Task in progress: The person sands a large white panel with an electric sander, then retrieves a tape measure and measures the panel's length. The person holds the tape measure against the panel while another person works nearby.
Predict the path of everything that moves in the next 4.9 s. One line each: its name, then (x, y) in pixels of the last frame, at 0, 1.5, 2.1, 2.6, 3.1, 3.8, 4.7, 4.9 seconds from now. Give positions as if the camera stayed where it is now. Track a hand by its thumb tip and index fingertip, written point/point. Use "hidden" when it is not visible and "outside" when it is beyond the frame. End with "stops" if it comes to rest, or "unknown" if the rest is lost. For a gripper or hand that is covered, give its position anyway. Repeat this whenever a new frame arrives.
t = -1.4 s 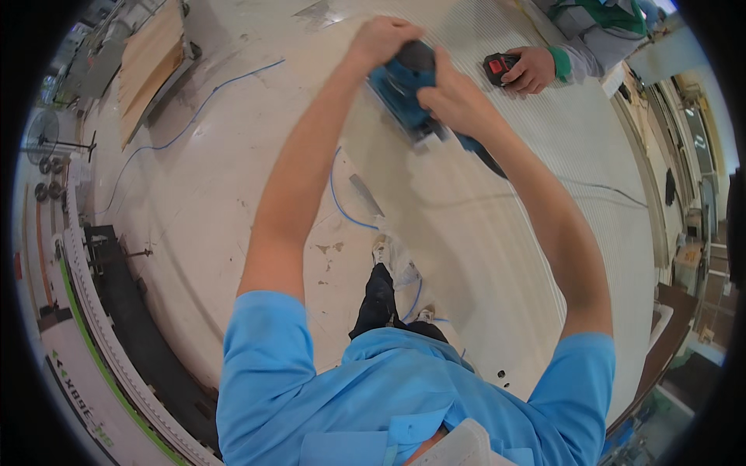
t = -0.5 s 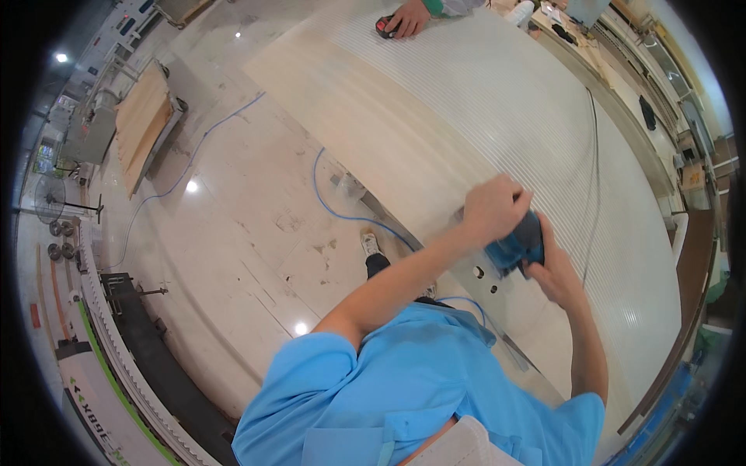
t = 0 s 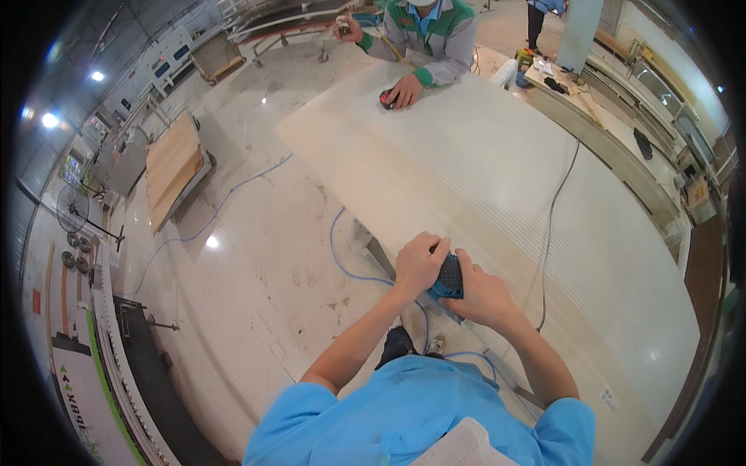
blue corded electric sander: (445, 280) (486, 246) (488, 246) (398, 240) (473, 200) (544, 292) (540, 316) (537, 318)
left hand: (447, 241)/(444, 250) (349, 320)/(349, 321) (365, 318)/(365, 316) (364, 313)/(364, 312) (347, 336)/(347, 335) (368, 342)/(367, 340) (333, 326)/(334, 325) (361, 252)/(360, 247)
right hand: (452, 303)/(465, 251) (497, 260)/(509, 213) (501, 262)/(517, 218) (421, 264)/(423, 215) (479, 209)/(493, 173) (555, 307)/(574, 265) (552, 339)/(568, 295) (549, 344)/(565, 299)

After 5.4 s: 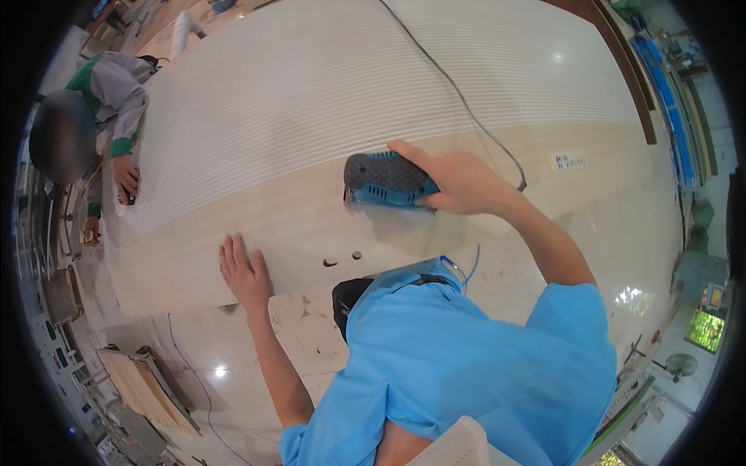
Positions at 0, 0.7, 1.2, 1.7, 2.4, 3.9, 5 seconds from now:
blue corded electric sander: (387, 181) (268, 196) (256, 197) (253, 197) (247, 201) (662, 78) (637, 101)
left hand: (258, 248)/(237, 230) (214, 271)/(194, 262) (207, 268)/(192, 263) (205, 270)/(190, 264) (205, 272)/(191, 265) (456, 52)/(473, 57) (545, 66)/(540, 62)
right hand: (427, 198)/(395, 143) (299, 202)/(265, 151) (281, 201)/(244, 148) (280, 200)/(243, 149) (275, 204)/(236, 153) (637, 152)/(627, 118) (643, 149)/(638, 133)

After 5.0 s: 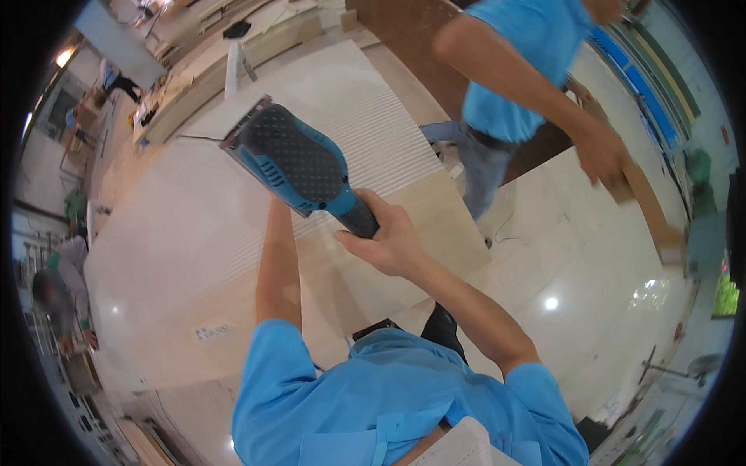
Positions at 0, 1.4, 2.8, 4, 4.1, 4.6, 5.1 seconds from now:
blue corded electric sander: (291, 161) (324, 43) (250, 31) (172, 214) (179, 222) (187, 218) (159, 210)
left hand: (275, 152)/(274, 149) (193, 264)/(190, 256) (130, 171)/(132, 169) (184, 146)/(185, 148) (192, 138)/(192, 139) (190, 164)/(190, 163) (162, 196)/(162, 195)
right hand: (340, 239)/(344, 205) (373, 103)/(364, 92) (279, 32)/(282, 32) (194, 206)/(197, 205) (202, 210)/(205, 208) (215, 185)/(219, 183) (164, 167)/(168, 167)

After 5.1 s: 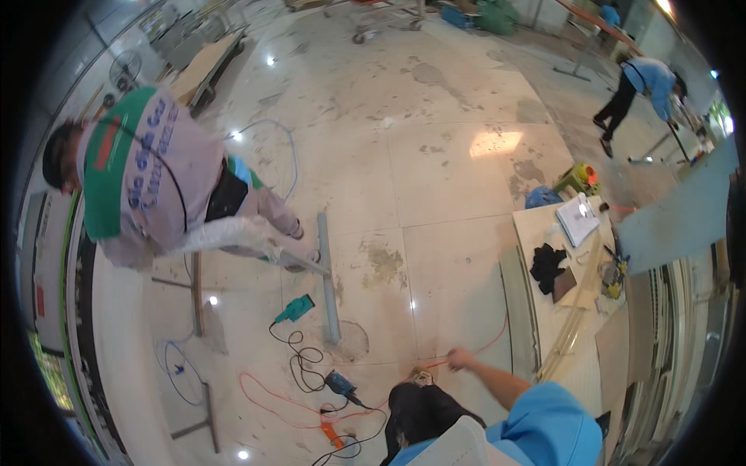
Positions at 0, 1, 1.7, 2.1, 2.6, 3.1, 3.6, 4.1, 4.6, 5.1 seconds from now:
left hand: (358, 399)/(360, 399) (365, 100)/(365, 104) (400, 38)/(399, 40) (428, 30)/(427, 32) (428, 41)/(427, 45) (459, 1)/(460, 3) (428, 3)/(427, 5) outside outside outside
right hand: (446, 359)/(446, 359) (452, 255)/(452, 254) (457, 112)/(460, 115) (480, 90)/(479, 92) (500, 36)/(499, 38) (488, 36)/(487, 36) outside outside outside outside

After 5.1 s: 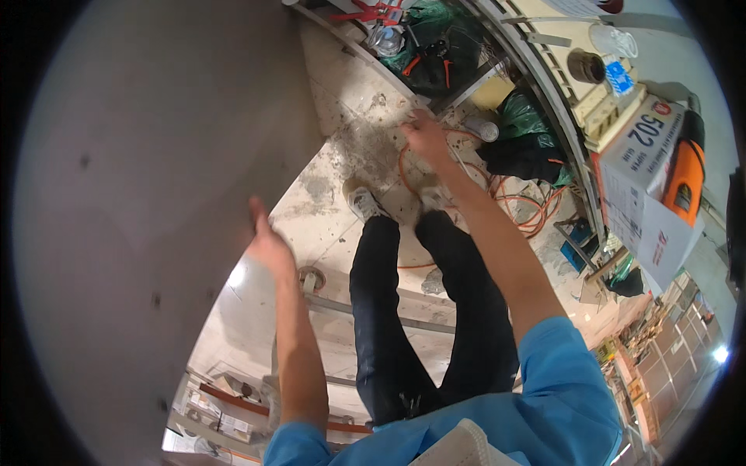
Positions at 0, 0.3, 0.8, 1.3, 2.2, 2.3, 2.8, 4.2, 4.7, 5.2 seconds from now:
red caulking gun with sealant tube: (375, 14) (375, 14) (375, 14) (375, 14) outside outside outside outside outside outside
clear plastic bottle with blue cap: (386, 41) (386, 41) (398, 46) (396, 52) (369, 38) (369, 38) (369, 38) (372, 14) (435, 51) (432, 52)
502 super glue cardboard box: (647, 186) (647, 186) (647, 186) (647, 186) (637, 163) (638, 166) (628, 166) (640, 147) stops
left hand: (254, 201)/(248, 196) (186, 229)/(185, 224) (180, 221)/(174, 220) (370, 0)/outside (361, 21)/(356, 2) (359, 21)/(355, 5) (356, 15)/(357, 3) (317, 18)/outside (290, 14)/outside (289, 16)/outside
right hand: (401, 124)/(412, 111) (394, 78)/(410, 66) (390, 56)/(406, 39) (383, 63)/(394, 41) (676, 211)/(693, 236) (665, 218)/(679, 239) (588, 199)/(605, 201) (364, 29)/(387, 9) (429, 48)/(451, 43) (427, 49)/(452, 45)

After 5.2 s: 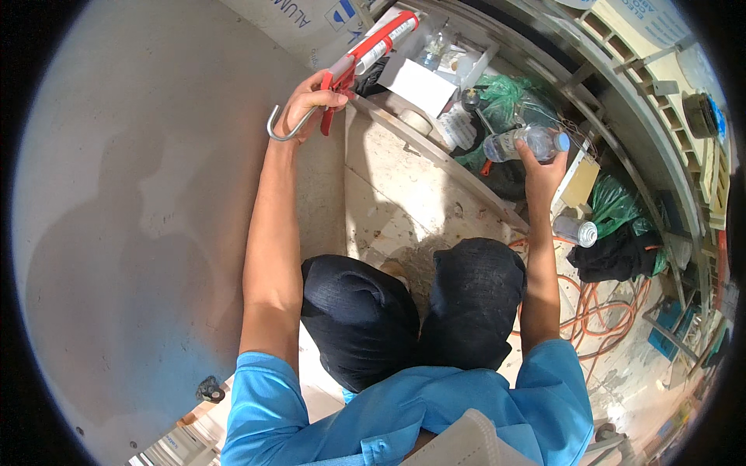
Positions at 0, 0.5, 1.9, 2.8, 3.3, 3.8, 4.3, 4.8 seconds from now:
red caulking gun with sealant tube: (356, 61) (434, 76) (459, 85) stops
clear plastic bottle with blue cap: (525, 144) (555, 145) (480, 162) (466, 142) stops
left hand: (344, 100)/(349, 80) (418, 118)/(410, 82) (442, 107)/(423, 88) (417, 120)/(413, 115) (413, 120)/(410, 116) (411, 118)/(409, 115) (411, 118)/(407, 112) (384, 86)/(379, 86)
right hand: (521, 141)/(545, 132) (539, 143)/(571, 133) (468, 174)/(486, 150) (462, 166)/(484, 143) (470, 168)/(487, 146) (477, 162)/(488, 151) (475, 163)/(484, 152) (503, 120)/(511, 98)

